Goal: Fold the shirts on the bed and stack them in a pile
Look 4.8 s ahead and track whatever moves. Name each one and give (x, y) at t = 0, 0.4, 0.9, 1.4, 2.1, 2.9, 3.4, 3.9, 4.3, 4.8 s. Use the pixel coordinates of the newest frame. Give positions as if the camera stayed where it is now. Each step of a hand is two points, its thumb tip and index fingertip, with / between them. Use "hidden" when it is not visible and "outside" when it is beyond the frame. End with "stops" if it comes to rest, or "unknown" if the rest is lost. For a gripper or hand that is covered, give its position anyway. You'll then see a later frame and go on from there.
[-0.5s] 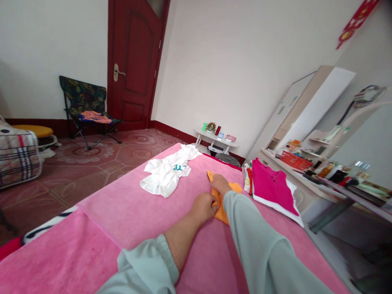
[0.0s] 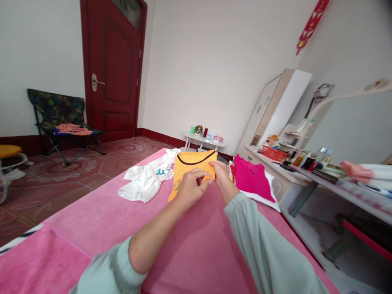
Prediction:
orange printed shirt with dark collar: (194, 168) (215, 204) (211, 207) (212, 209) (211, 207) (215, 205) (214, 201) (214, 207) (215, 207) (220, 211)
left hand: (210, 181)/(212, 179) (234, 223)/(229, 227) (200, 193)/(202, 192) (212, 195)/(203, 182) (202, 198)/(201, 188) (201, 201)/(201, 192) (200, 200)/(200, 190) (199, 200)/(191, 205) (198, 198)/(195, 199) (221, 212)/(230, 210)

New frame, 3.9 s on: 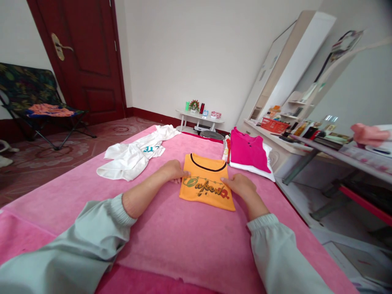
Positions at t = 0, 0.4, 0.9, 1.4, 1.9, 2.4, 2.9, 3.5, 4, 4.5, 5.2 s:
orange printed shirt with dark collar: (206, 181) (207, 181) (212, 184) (211, 190) (230, 164) (255, 139) (252, 144) (249, 150) (243, 148) (247, 150) (250, 150)
left hand: (190, 175)/(181, 180) (189, 173)/(186, 175) (212, 185)/(223, 183) (208, 172)/(209, 161) (202, 164)/(201, 159) stops
right hand: (222, 178)/(231, 185) (224, 179)/(228, 182) (211, 169)/(213, 168) (208, 179)/(205, 174) (236, 157)/(234, 152) (256, 137)/(255, 136) unknown

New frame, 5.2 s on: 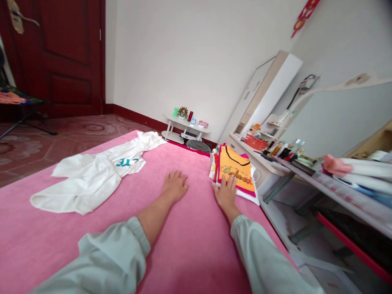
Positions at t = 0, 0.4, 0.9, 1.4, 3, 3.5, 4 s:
white T-shirt with teal lettering: (104, 170) (104, 170) (104, 170) (114, 164) (150, 186) (149, 186) (147, 185)
left hand: (189, 183)/(188, 176) (188, 190)/(185, 180) (157, 189)/(157, 172) (99, 169)/(100, 163) (201, 226)/(201, 209) (201, 225)/(202, 209) (191, 206)/(190, 202)
right hand: (215, 183)/(224, 175) (191, 194)/(192, 187) (197, 194)/(193, 191) (197, 194)/(193, 191) unknown

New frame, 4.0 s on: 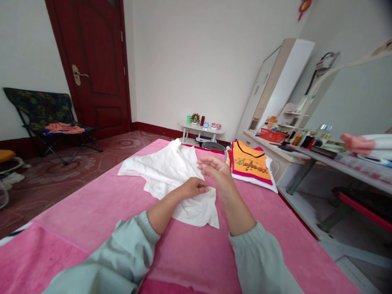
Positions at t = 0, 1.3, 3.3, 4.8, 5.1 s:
white T-shirt with teal lettering: (173, 174) (175, 224) (193, 170) (202, 159) (201, 167)
left hand: (208, 189)/(208, 188) (198, 173)/(203, 168) (166, 141)/(160, 136) (162, 144)/(163, 142) (166, 162)/(167, 162)
right hand: (203, 167)/(203, 162) (204, 181)/(204, 169) (229, 165)/(236, 155) (255, 176)/(256, 178) (250, 176)/(251, 182)

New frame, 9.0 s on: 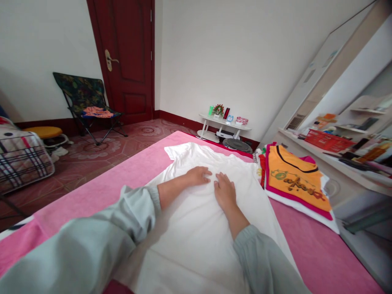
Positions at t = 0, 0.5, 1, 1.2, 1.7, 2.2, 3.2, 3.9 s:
white T-shirt with teal lettering: (199, 208) (194, 204) (193, 204) (193, 207) (202, 212) (198, 210) stops
left hand: (209, 177)/(210, 172) (174, 155)/(166, 148) (169, 137)/(168, 134) (169, 144)/(169, 143) (191, 150)/(187, 138) (201, 151)/(200, 144) (196, 173)/(196, 164) (185, 170)/(182, 162)
right hand: (217, 181)/(216, 174) (216, 182)/(215, 175) (206, 183)/(203, 172) (195, 192)/(195, 178) (196, 191)/(196, 178) (196, 191)/(196, 178) (208, 183)/(207, 175) (215, 180)/(214, 171)

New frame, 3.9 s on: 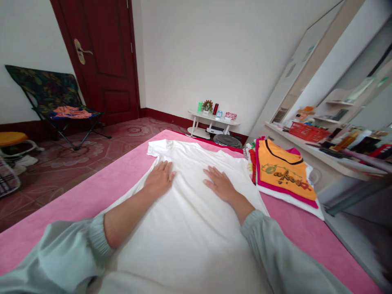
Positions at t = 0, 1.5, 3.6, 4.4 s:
left hand: (175, 172)/(172, 164) (176, 176)/(172, 165) (124, 216)/(132, 198) (202, 191)/(199, 178)
right hand: (207, 181)/(206, 171) (220, 186)/(224, 175) outside (236, 171)/(231, 169)

